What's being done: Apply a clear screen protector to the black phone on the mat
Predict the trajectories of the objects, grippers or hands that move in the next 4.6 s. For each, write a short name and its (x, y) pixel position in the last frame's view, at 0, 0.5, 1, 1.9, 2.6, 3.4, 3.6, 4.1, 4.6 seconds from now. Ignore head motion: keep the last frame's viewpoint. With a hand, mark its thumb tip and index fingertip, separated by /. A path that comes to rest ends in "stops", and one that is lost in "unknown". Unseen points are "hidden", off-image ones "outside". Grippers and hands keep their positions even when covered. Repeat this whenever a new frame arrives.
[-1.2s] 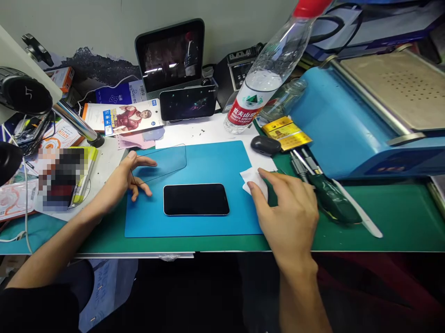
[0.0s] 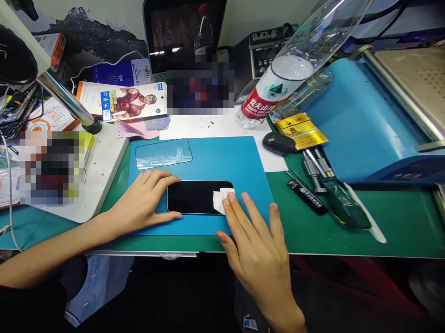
white cleaning wipe: (223, 201) (227, 201) (228, 204) (216, 203) (203, 190) (188, 203) (184, 200) (178, 200) (170, 209)
left hand: (182, 216)/(181, 181) (183, 216)/(180, 180) (184, 217)/(180, 180) (185, 219)/(180, 182) (185, 220)/(180, 181) (185, 219)/(181, 179) (185, 218)/(182, 178) (165, 185)/(176, 172) (160, 178)/(170, 167)
right hand: (217, 227)/(226, 199) (221, 226)/(230, 199) (218, 230)/(229, 201) (206, 235)/(218, 199) (193, 219)/(205, 187) (177, 235)/(190, 201) (173, 231)/(185, 199) (166, 231)/(179, 197) (157, 241)/(170, 206)

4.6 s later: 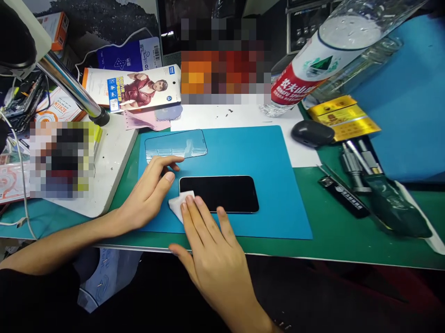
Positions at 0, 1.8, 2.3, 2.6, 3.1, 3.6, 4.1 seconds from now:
white cleaning wipe: (182, 206) (224, 185) (227, 189) (242, 180) (237, 193) (238, 188) (238, 189)
right hand: (168, 239)/(181, 203) (213, 210)/(228, 179) (214, 212)/(231, 183) (227, 205)/(247, 174) (225, 217)/(243, 182) (227, 211)/(242, 175) (228, 216)/(247, 180)

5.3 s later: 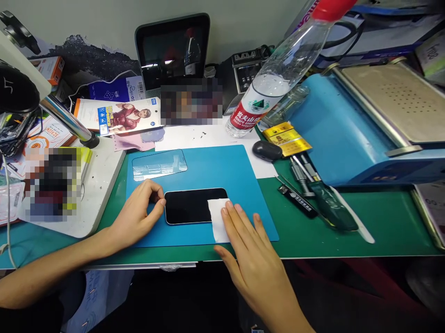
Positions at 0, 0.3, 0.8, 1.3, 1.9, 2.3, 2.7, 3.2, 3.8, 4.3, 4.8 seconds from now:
white cleaning wipe: (220, 219) (216, 204) (214, 202) (210, 200) (210, 216) (202, 204) (192, 199) (186, 200) (176, 204) (170, 211) (168, 213)
left hand: (161, 198)/(160, 201) (161, 198)/(161, 201) (161, 199)/(161, 201) (162, 199)/(161, 201) (162, 199)/(162, 201) (161, 200)/(160, 201) (163, 198)/(161, 201) (161, 197)/(159, 199) (143, 183)/(154, 193) stops
right hand: (214, 243)/(222, 208) (208, 227)/(218, 192) (206, 226)/(216, 193) (202, 225)/(212, 191) (200, 244)/(212, 206) (193, 232)/(203, 196) (180, 224)/(195, 188) (174, 224)/(189, 188) (165, 234)/(176, 196) (157, 240)/(167, 204) (154, 243)/(166, 205)

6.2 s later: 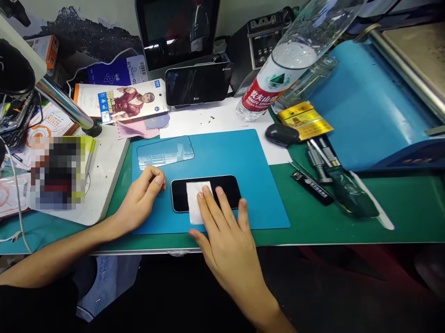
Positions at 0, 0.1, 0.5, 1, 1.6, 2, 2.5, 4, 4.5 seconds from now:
clear glass screen protector: (165, 152) (165, 152) (165, 152) (165, 152) (165, 153) (196, 163) (210, 207) (209, 195) (209, 194)
white cleaning wipe: (200, 202) (204, 208) (210, 208) (225, 207) (238, 207) (280, 172) (293, 178) stops
left hand: (161, 174)/(161, 186) (162, 176)/(162, 187) (167, 178)/(166, 183) (157, 176)/(150, 138) (153, 170)/(157, 134) (161, 178)/(175, 164) (175, 217)/(206, 242) (189, 218)/(179, 180) (187, 216)/(177, 181)
right hand: (189, 227)/(199, 192) (193, 231)/(204, 195) (199, 230)/(212, 196) (218, 230)/(232, 197) (252, 222)/(244, 207) (292, 175)/(279, 153) (309, 221)/(243, 201) (236, 204)/(228, 171) (236, 203)/(229, 171)

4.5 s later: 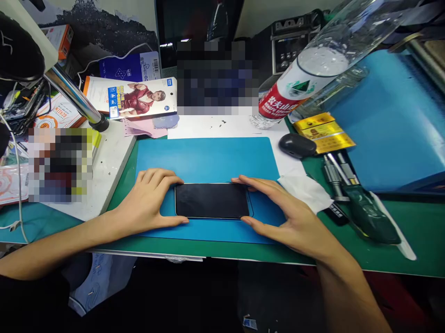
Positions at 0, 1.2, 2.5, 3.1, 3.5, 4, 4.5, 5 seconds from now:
left hand: (189, 221)/(181, 184) (187, 217)/(182, 184) (187, 215)/(180, 185) (187, 217)/(181, 186) (186, 218)/(189, 187) (184, 220)/(187, 190) (183, 219)/(186, 191) (184, 220)/(184, 191)
right hand: (242, 212)/(238, 178) (241, 214)/(239, 178) (241, 213)/(238, 179) (241, 212)/(235, 180) (240, 212)/(234, 180) (240, 214)/(234, 181) (219, 130)/(213, 108) (211, 123)/(202, 116)

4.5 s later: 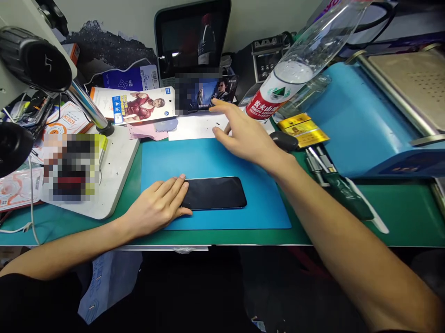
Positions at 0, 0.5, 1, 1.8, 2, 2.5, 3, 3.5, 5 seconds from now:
right hand: (216, 131)/(209, 112) (209, 125)/(200, 120) (203, 128)/(192, 123) (225, 117)/(217, 118) (226, 117)/(218, 117) (226, 117)/(217, 117) (221, 116)/(211, 113) (214, 122)/(204, 116) (206, 127)/(198, 112)

